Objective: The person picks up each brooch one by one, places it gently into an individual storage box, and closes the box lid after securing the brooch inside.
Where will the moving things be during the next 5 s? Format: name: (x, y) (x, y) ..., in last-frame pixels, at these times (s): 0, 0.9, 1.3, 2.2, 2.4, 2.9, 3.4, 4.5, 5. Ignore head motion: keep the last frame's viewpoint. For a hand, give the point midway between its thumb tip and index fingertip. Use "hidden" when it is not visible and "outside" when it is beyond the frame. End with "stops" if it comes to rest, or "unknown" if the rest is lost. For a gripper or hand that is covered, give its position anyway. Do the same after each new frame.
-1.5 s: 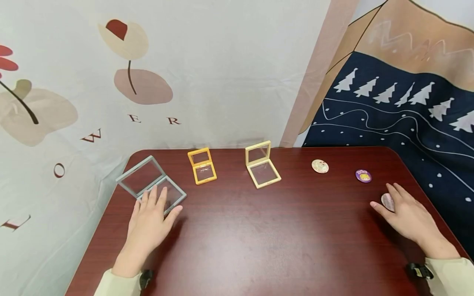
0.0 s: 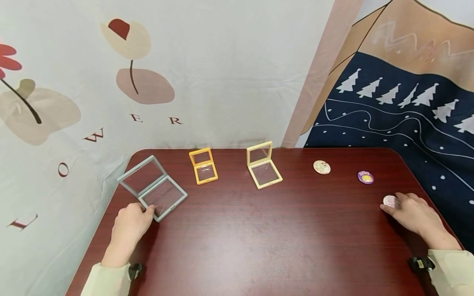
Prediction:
grey hinged display box: (154, 187) (154, 187) (154, 188) (157, 191) (157, 192) (161, 197) (166, 201) (173, 204) (180, 206)
pale pink round brooch: (392, 202) (391, 202) (394, 201) (386, 194) (382, 193) (376, 192) (368, 193) (347, 193) (340, 194)
left hand: (142, 214) (141, 215) (141, 215) (144, 218) (145, 219) (148, 223) (153, 227) (158, 229) (163, 230)
right hand: (387, 201) (388, 203) (391, 203) (380, 194) (376, 193) (370, 192) (363, 191) (341, 192) (334, 194)

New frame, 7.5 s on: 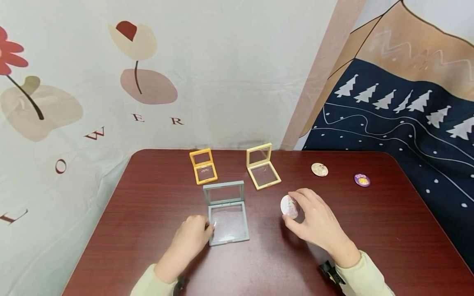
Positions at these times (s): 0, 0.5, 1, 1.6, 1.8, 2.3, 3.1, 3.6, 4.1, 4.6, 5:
grey hinged display box: (227, 213) (235, 215) (245, 218) (258, 223) (264, 226) (269, 228) stops
pale pink round brooch: (290, 206) (285, 210) (281, 215) (273, 226) (271, 230) (269, 235) stops
left hand: (203, 231) (212, 233) (222, 236) (233, 240) (236, 242) (243, 244) stops
right hand: (282, 206) (276, 210) (271, 215) (264, 226) (262, 230) (261, 235) (260, 236) (261, 237) (268, 226) (282, 203) (281, 203)

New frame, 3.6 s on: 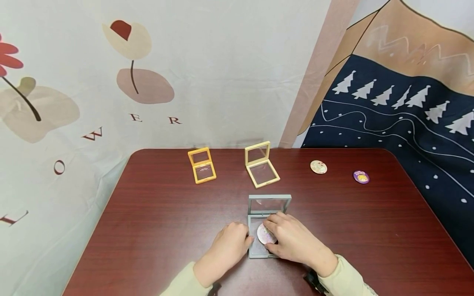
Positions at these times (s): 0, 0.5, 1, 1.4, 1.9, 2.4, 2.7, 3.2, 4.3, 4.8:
left hand: (243, 242) (242, 243) (242, 243) (241, 243) (243, 242) (243, 243) (243, 243) (241, 242) (243, 252) (243, 258)
right hand: (259, 235) (266, 224) (280, 200) (279, 200) (282, 204) (281, 215) (283, 228) (283, 245) (284, 256) (284, 257)

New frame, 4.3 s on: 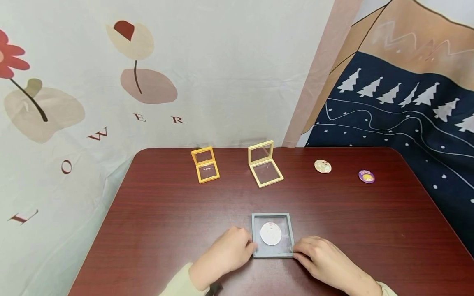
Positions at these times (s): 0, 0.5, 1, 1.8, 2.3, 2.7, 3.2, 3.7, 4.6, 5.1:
left hand: (246, 251) (247, 257) (247, 257) (247, 257) (247, 257) (246, 257) (239, 222) (210, 183) (193, 175) (192, 178)
right hand: (287, 256) (287, 257) (286, 254) (300, 202) (307, 184) (311, 178) (320, 171) (331, 167) (348, 167) (353, 173)

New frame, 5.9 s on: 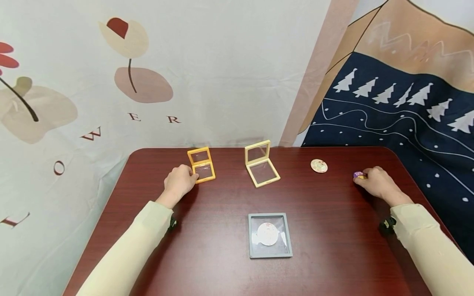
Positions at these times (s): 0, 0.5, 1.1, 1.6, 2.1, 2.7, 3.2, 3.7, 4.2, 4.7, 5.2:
small orange hinged display box: (201, 164) (201, 165) (201, 167) (200, 169) (200, 172) (201, 175) (201, 178) (202, 183) (204, 187) (206, 190) (209, 196)
purple and yellow round brooch: (361, 177) (360, 176) (361, 172) (362, 171) (356, 171) (346, 168) (336, 168) (323, 168) (311, 170) (298, 174) (286, 180)
left hand: (187, 179) (186, 180) (187, 180) (187, 183) (185, 186) (186, 189) (186, 193) (186, 197) (187, 201) (188, 205) (191, 211)
right hand: (356, 177) (354, 178) (356, 172) (355, 169) (350, 169) (340, 165) (329, 167) (317, 168) (304, 169) (291, 174) (278, 180)

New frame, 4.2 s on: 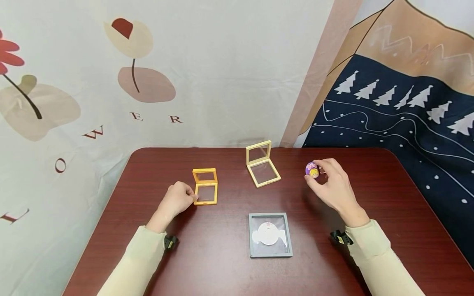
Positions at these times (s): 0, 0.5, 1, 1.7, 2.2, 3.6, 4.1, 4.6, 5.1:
small orange hinged display box: (206, 187) (207, 190) (211, 195) (214, 200) (216, 204) (218, 210) stops
purple and yellow round brooch: (313, 170) (299, 174) (287, 179) (269, 185) (258, 188) (221, 211) (219, 216) stops
left hand: (188, 200) (189, 204) (192, 210) (196, 215) (198, 218) (199, 225) stops
right hand: (305, 170) (292, 174) (279, 181) (261, 185) (249, 188) (213, 212) (212, 218) stops

